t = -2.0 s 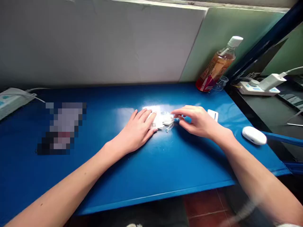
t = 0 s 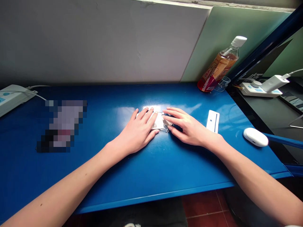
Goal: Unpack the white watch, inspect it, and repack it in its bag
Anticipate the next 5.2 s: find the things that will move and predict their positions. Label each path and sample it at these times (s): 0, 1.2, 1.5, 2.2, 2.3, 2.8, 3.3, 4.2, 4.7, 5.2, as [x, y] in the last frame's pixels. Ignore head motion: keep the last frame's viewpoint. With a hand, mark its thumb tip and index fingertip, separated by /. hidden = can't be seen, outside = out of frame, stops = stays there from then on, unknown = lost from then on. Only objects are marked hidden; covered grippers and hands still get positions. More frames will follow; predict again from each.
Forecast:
white wristwatch: [164, 122] [163, 121] [166, 121] [164, 123] [164, 123] [165, 119] [168, 117] [162, 119] stops
clear plastic bag with white insert: [158, 122] [158, 122] [159, 121] [160, 125] [160, 125] [161, 119] [166, 124] [161, 125] stops
left hand: [158, 130]/[159, 114] [158, 130]/[159, 115] [158, 129]/[158, 114] [163, 138]/[164, 116] [162, 136]/[163, 116] [159, 129]/[162, 109] [159, 130]/[161, 105] [161, 139]/[161, 113] [161, 137]/[161, 115] [160, 132]/[157, 116]
right hand: [169, 129]/[161, 122] [163, 133]/[158, 123] [172, 120]/[164, 115] [171, 118]/[166, 118] [171, 118]/[166, 118] [174, 119]/[170, 116] [175, 110]/[171, 111] [168, 139]/[164, 111] [168, 142]/[163, 111] [169, 142]/[163, 111]

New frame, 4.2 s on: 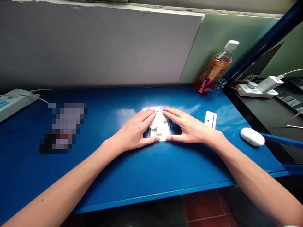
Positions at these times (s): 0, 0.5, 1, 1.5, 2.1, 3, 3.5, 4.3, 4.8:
white wristwatch: [160, 120] [161, 119] [161, 119] [161, 120] [161, 121] [161, 121] [162, 121] [165, 125] [165, 123]
left hand: [160, 140]/[159, 114] [159, 137]/[159, 116] [158, 133]/[156, 117] [159, 144]/[157, 112] [160, 145]/[157, 115] [161, 146]/[156, 113] [160, 140]/[156, 111] [158, 138]/[156, 114] [156, 136]/[152, 113]
right hand: [167, 140]/[162, 113] [166, 143]/[161, 112] [167, 142]/[161, 113] [167, 143]/[163, 110] [167, 145]/[165, 110] [169, 143]/[164, 111] [168, 136]/[164, 112] stops

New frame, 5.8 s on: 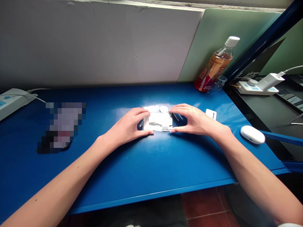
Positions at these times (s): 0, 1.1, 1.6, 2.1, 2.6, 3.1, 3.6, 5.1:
left hand: [155, 134]/[153, 115] [154, 131]/[154, 116] [152, 124]/[152, 118] [154, 130]/[156, 114] [155, 130]/[155, 115] [153, 139]/[152, 114] [154, 138]/[151, 114] [158, 139]/[156, 118]
right hand: [171, 133]/[168, 113] [169, 129]/[165, 113] [174, 120]/[166, 118] [170, 116]/[167, 112] [169, 131]/[164, 116] [170, 138]/[164, 116] [170, 135]/[165, 114] [168, 133]/[165, 111]

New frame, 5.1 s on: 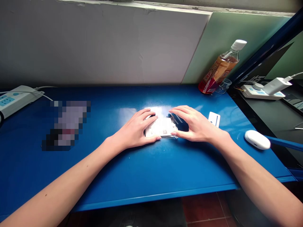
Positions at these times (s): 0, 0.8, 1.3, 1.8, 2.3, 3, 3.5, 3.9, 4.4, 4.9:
right hand: [171, 134]/[169, 113] [174, 125]/[168, 122] [176, 124]/[166, 119] [176, 123]/[169, 120] [176, 122]/[171, 109] [172, 125]/[169, 123] [170, 129]/[165, 119] [168, 128]/[165, 123] [167, 128]/[164, 124] [173, 125]/[170, 121]

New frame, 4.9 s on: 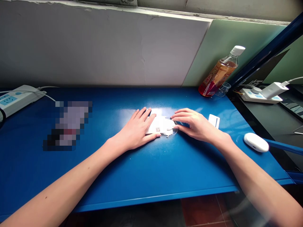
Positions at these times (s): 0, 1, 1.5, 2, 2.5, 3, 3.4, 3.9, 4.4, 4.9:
white wristwatch: [169, 124] [174, 123] [171, 123] [180, 113] [191, 101] [182, 109] [174, 123] [164, 104] [161, 109] [163, 108]
clear plastic bag with white insert: [158, 125] [158, 126] [158, 125] [158, 125] [158, 121] [161, 127] [151, 121] stops
left hand: [160, 136]/[156, 115] [161, 135]/[156, 116] [161, 135]/[156, 116] [161, 135]/[156, 116] [162, 131]/[154, 104] [162, 140]/[159, 117] [167, 135]/[168, 120] [171, 120]/[176, 130] [167, 123]/[175, 135] [168, 123]/[179, 132]
right hand: [174, 126]/[170, 123] [175, 128]/[173, 121] [170, 130]/[167, 121] [184, 114]/[179, 110] [192, 104]/[196, 97] [184, 112]/[187, 106] [173, 129]/[177, 119] [164, 81]/[150, 99] [155, 98]/[140, 98] [157, 96]/[143, 101]

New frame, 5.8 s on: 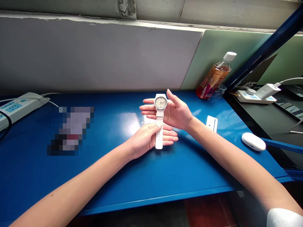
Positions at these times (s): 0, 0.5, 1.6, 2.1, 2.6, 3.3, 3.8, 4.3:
left hand: [164, 124]/[175, 130] [165, 125]/[175, 129] [165, 124]/[175, 129] [166, 123]/[176, 129] [168, 123]/[174, 128] [170, 122]/[176, 128] [171, 126]/[178, 128] [170, 128]/[176, 126]
right hand: [166, 89]/[146, 102] [167, 86]/[146, 103] [169, 85]/[146, 103] [165, 90]/[146, 103] [162, 95]/[151, 101] [158, 103]/[148, 102] [160, 98]/[150, 96] [162, 97]/[149, 99]

